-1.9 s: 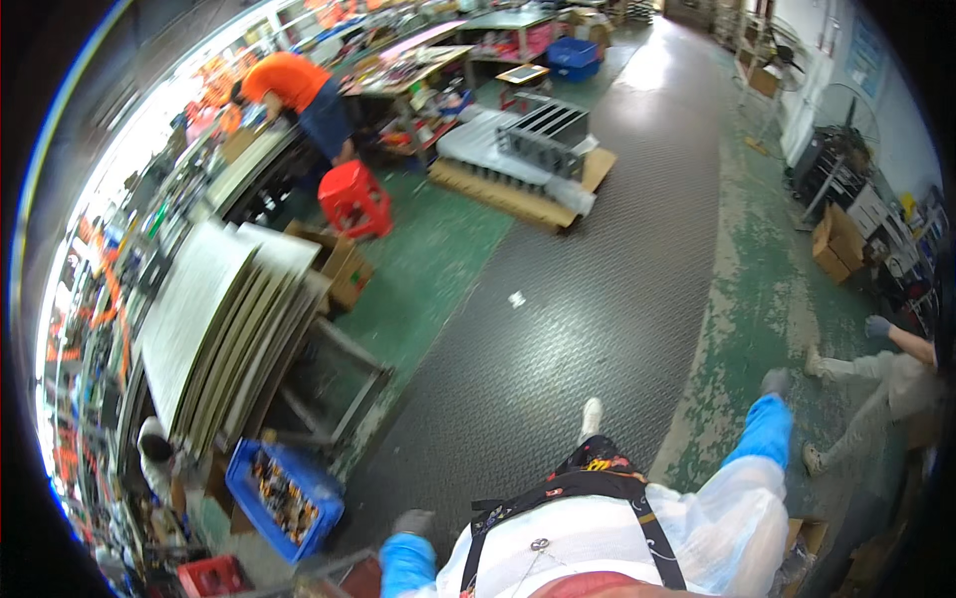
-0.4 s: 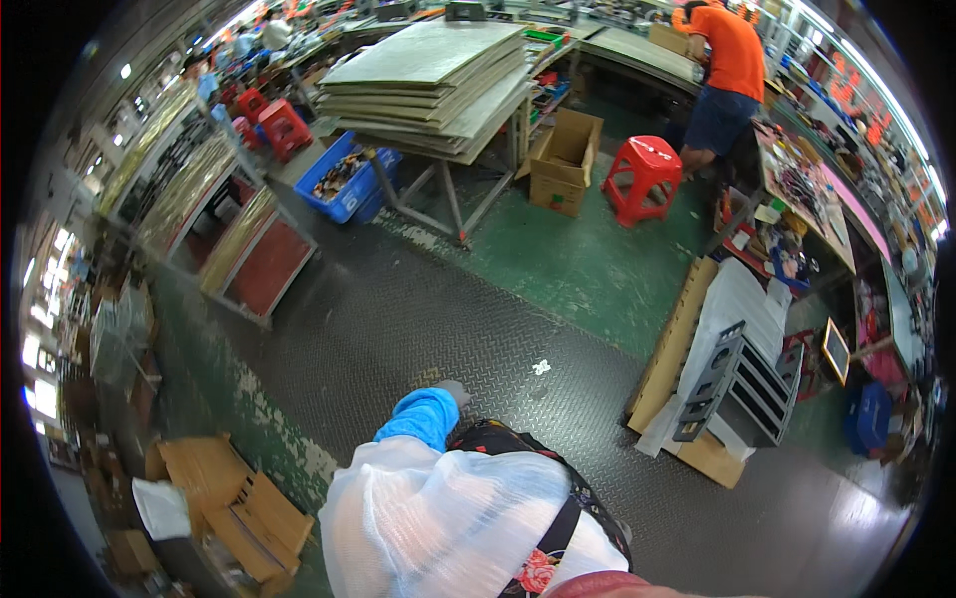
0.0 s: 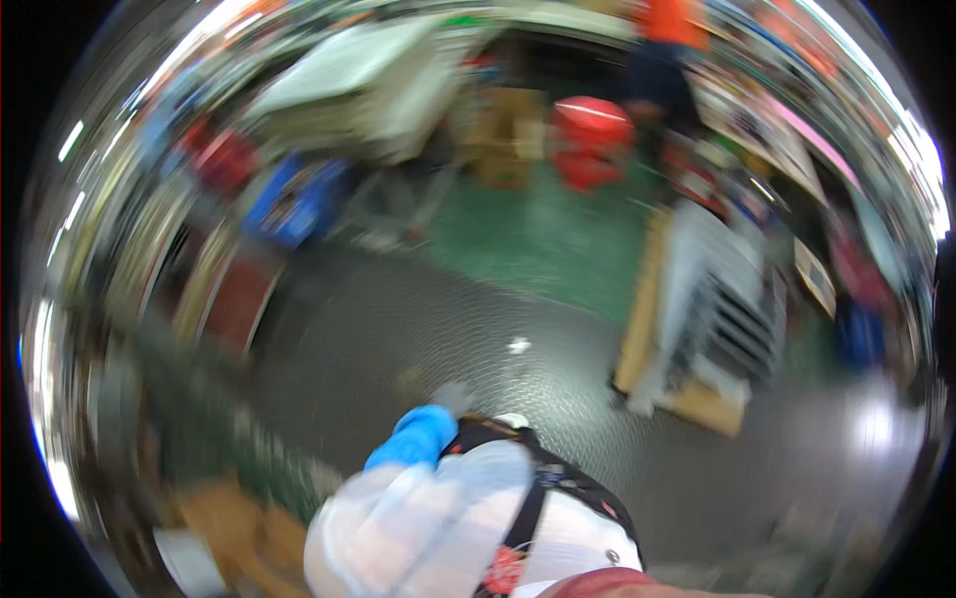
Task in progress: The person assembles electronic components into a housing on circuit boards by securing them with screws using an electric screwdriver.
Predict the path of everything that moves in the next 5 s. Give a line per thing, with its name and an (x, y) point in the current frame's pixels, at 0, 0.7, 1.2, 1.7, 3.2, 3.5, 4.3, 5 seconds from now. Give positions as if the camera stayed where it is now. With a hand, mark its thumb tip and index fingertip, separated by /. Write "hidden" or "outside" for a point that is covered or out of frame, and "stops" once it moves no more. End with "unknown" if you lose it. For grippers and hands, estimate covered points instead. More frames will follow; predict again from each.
left hand: (475, 397)/(467, 392) (493, 392)/(489, 387) (481, 404)/(474, 399) (474, 418)/(466, 412) (381, 420)/(378, 425) (324, 366)/(324, 373) (174, 178)/(181, 178) (153, 212)/(160, 216)
right hand: (586, 496)/(586, 498) (554, 511)/(553, 516) (575, 493)/(576, 495) (572, 498)/(571, 499) (511, 263)/(513, 267) (405, 112)/(405, 108) (312, 123)/(312, 116) (320, 120)/(318, 114)

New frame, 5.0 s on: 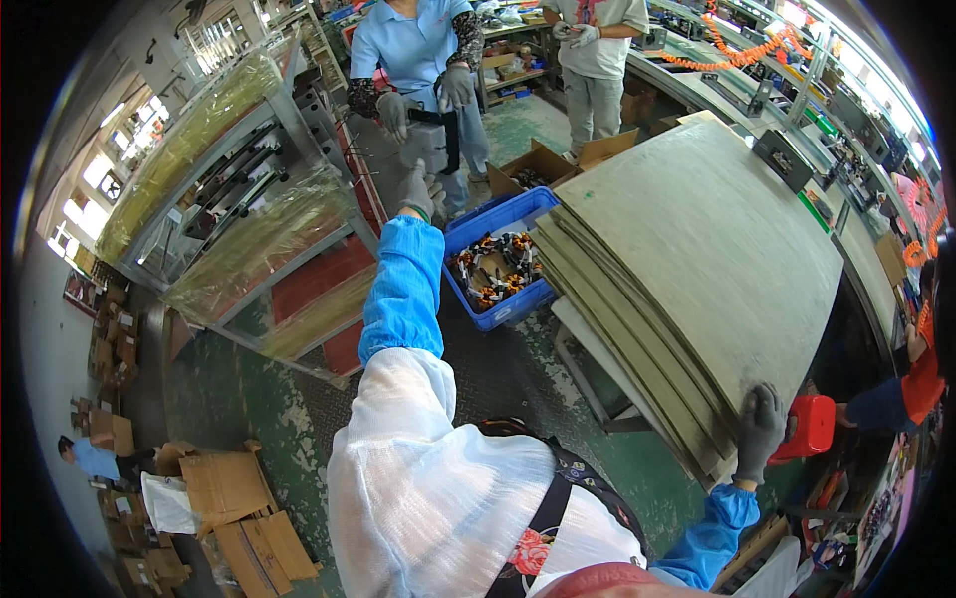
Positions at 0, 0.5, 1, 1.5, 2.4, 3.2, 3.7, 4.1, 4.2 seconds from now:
finned heatsink assembly with black panel and cable: (430, 142) (430, 142) (426, 159) (429, 196) outside outside outside hidden hidden
left hand: (406, 159)/(414, 169) (409, 184)/(422, 182) (442, 178)/(464, 172) (462, 236)/(448, 227) (564, 552)/(569, 508) outside outside unknown
right hand: (754, 397)/(760, 384) (772, 409)/(776, 400) (562, 237)/(564, 206) (516, 279)/(515, 266) (555, 583)/(561, 569) outside outside outside unknown

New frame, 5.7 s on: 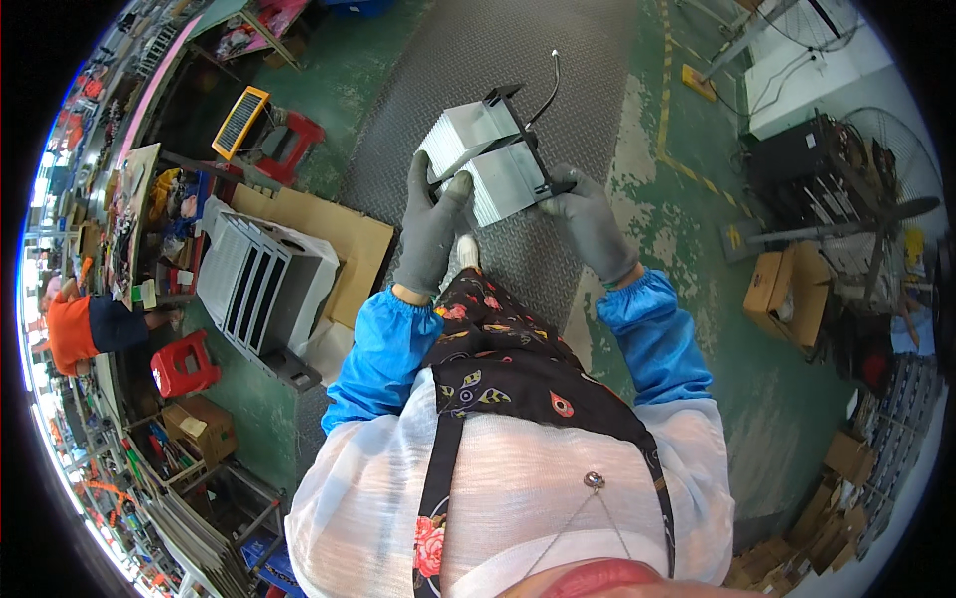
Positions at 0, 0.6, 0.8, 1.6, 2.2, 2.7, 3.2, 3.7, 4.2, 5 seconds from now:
finned heatsink assembly with black panel and cable: (487, 160) (430, 50) (418, 35) outside outside outside outside outside outside outside
left hand: (468, 180)/(427, 160) (399, 35)/(382, 45) (390, 18)/(376, 30) outside outside outside outside outside outside outside
right hand: (550, 200)/(540, 184) (468, 40)/(461, 36) (451, 18)/(443, 15) outside outside outside outside outside outside outside

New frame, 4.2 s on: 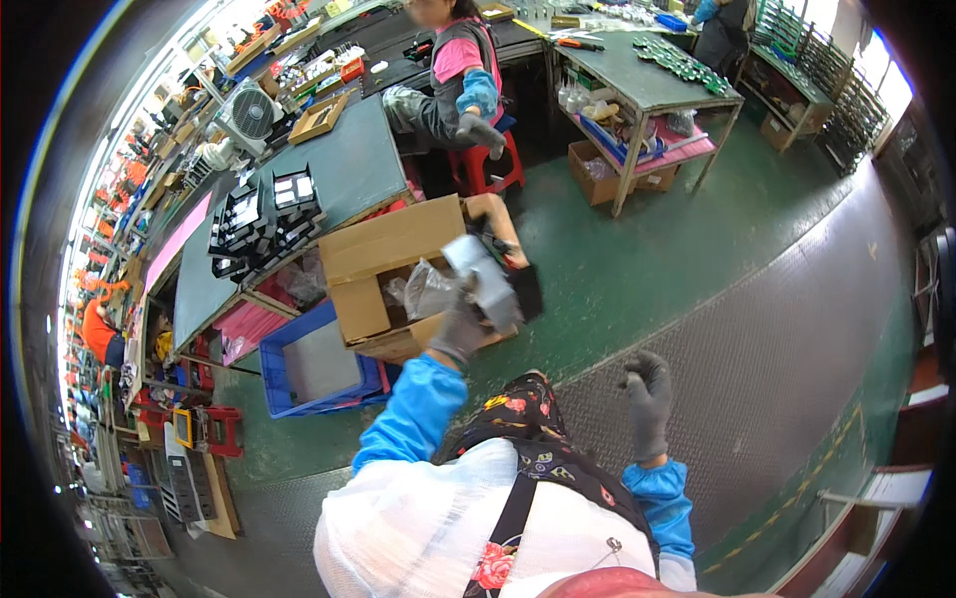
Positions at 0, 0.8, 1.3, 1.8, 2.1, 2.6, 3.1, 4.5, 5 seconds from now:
finned heatsink assembly with black panel and cable: (490, 280) (374, 171) (335, 156) stops
left hand: (470, 273)/(490, 271) (375, 133)/(390, 131) (359, 164)/(365, 175) (538, 199)/(531, 202) (552, 163)/(543, 168) (554, 303)/(547, 305) (597, 308)/(589, 320) (525, 318)/(528, 325) (508, 228)/(506, 233)
right hand: (636, 377)/(641, 356) (682, 258)/(680, 254) (681, 178)/(678, 178) (644, 149)/(641, 152) (620, 132)/(616, 135) (602, 140)/(597, 145) (601, 175)/(595, 182) (567, 176)/(567, 179) (645, 213)/(647, 217)

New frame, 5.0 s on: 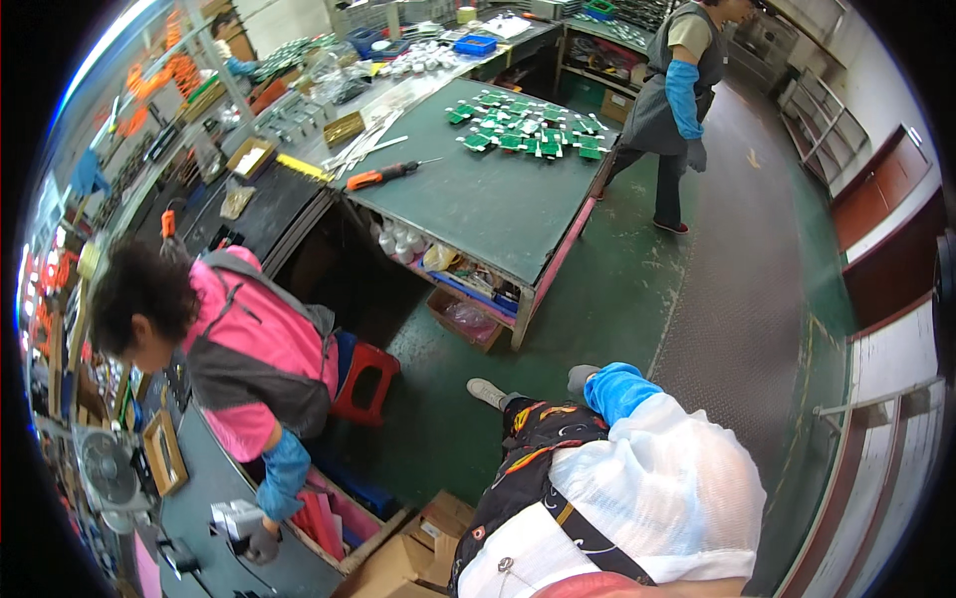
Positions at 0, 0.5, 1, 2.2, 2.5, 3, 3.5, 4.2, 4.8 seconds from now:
aluminium heatsink with green circuit board: hidden hidden hidden (263, 118) (268, 120) (265, 189) (265, 217) (254, 216) (243, 203)
aluminium heatsink with green circuit board: hidden hidden hidden hidden hidden (286, 96) (298, 101) (291, 152) (271, 188)
left hand: (436, 474)/(435, 473) (428, 446)/(423, 447) (388, 315)/(391, 315) (253, 229)/(258, 234) (257, 206)/(263, 213) (256, 189)/(271, 196) (266, 211)/(248, 233) (271, 212)/(245, 218) (288, 186)/(268, 184)
right hand: (572, 389)/(573, 384) (466, 258)/(465, 254) (483, 252)/(488, 251) (273, 113)/(269, 108) (277, 113)/(270, 113) (275, 177)/(280, 189) (305, 95)/(301, 93) (298, 142)/(301, 147) (296, 134)/(302, 123)

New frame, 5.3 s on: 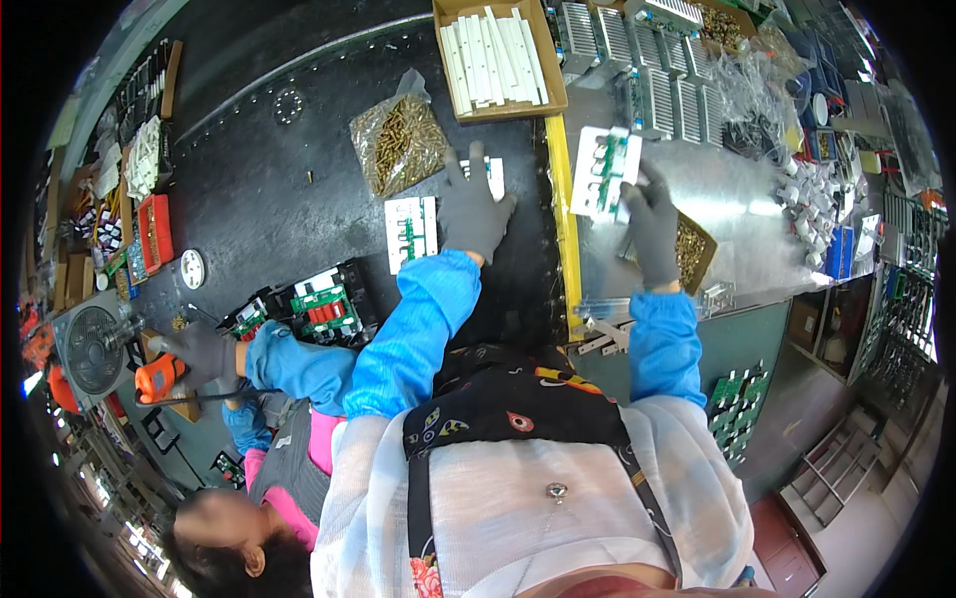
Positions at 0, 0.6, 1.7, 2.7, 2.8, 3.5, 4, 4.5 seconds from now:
aluminium heatsink with green circuit board: (411, 233) (413, 224) (391, 223) stops
aluminium heatsink with green circuit board: (605, 173) (490, 293) (453, 298) (493, 316) (493, 316) (493, 316) (493, 316) hidden
aluminium heatsink with green circuit board: (653, 103) (653, 103) (551, 215) (554, 210) (554, 210) (554, 210) (554, 210) (563, 194)
aluminium heatsink with green circuit board: (687, 111) (687, 111) (687, 111) (669, 131) (639, 210) (608, 247) (624, 251) (628, 243)
aluminium heatsink with green circuit board: (711, 115) (711, 115) (711, 115) (711, 115) (711, 115) (711, 115) (697, 111) (664, 256)
left hand: (508, 199)/(473, 150) (444, 246)/(409, 216) (481, 309)/(450, 260) (510, 281)/(498, 239) (536, 272)/(535, 231) (549, 299)/(557, 265) (608, 287)/(618, 237) (573, 219)/(564, 164)
right hand: (622, 187)/(639, 162) (552, 251)/(563, 234) (574, 212)/(586, 189) (675, 140)/(679, 142) (657, 218)/(642, 210) (630, 255)/(635, 244) (694, 114)/(717, 109) (670, 257)/(667, 234)

